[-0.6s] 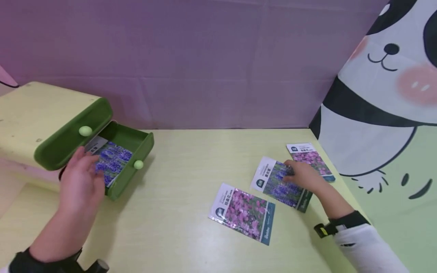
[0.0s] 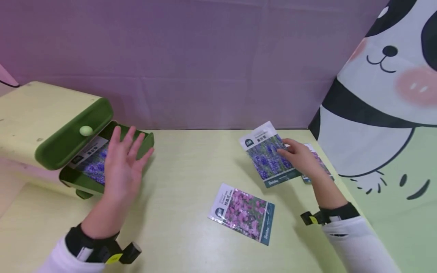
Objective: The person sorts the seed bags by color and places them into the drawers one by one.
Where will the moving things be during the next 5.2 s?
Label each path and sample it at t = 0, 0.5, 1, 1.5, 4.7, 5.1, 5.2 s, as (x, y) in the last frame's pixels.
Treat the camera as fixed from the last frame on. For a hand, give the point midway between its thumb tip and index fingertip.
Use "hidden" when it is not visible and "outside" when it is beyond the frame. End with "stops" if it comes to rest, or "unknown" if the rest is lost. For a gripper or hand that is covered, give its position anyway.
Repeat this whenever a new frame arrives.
purple lavender seed packet: (270, 155) (226, 145) (206, 155) (202, 160) hidden (108, 153) (108, 153)
left hand: (124, 128) (174, 135) (195, 145) (191, 152) unknown
right hand: (278, 145) (239, 136) (219, 144) (213, 148) (138, 166) stops

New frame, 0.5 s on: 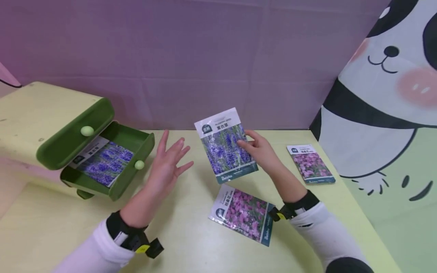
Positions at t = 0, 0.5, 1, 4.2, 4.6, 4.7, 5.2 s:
purple lavender seed packet: (226, 146) (207, 155) (203, 160) hidden (109, 153) stops
left hand: (174, 136) (195, 146) (191, 152) unknown
right hand: (240, 136) (220, 145) (214, 149) (139, 166) stops

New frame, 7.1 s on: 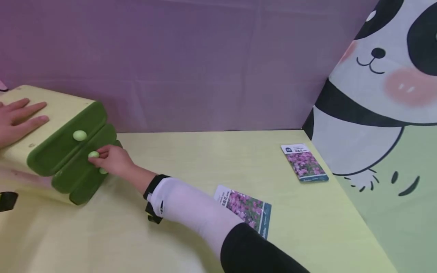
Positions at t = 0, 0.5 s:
right hand: (95, 157) (91, 147)

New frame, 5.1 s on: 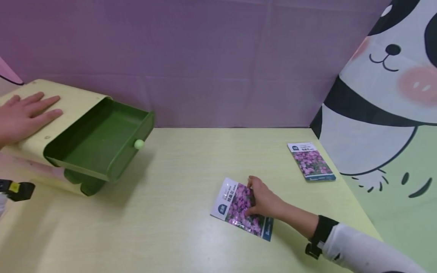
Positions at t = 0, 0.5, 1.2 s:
pink flower seed packet: (242, 209) (248, 196) hidden
right hand: (247, 199) (251, 184) unknown

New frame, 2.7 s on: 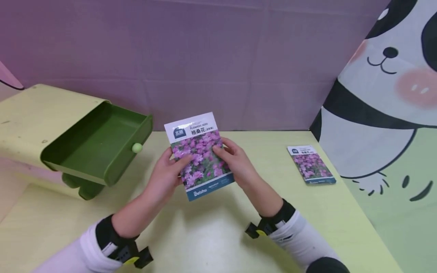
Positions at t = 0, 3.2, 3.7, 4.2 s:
pink flower seed packet: (199, 156) hidden (108, 138) (108, 138)
right hand: (215, 142) (319, 167) (323, 162) unknown

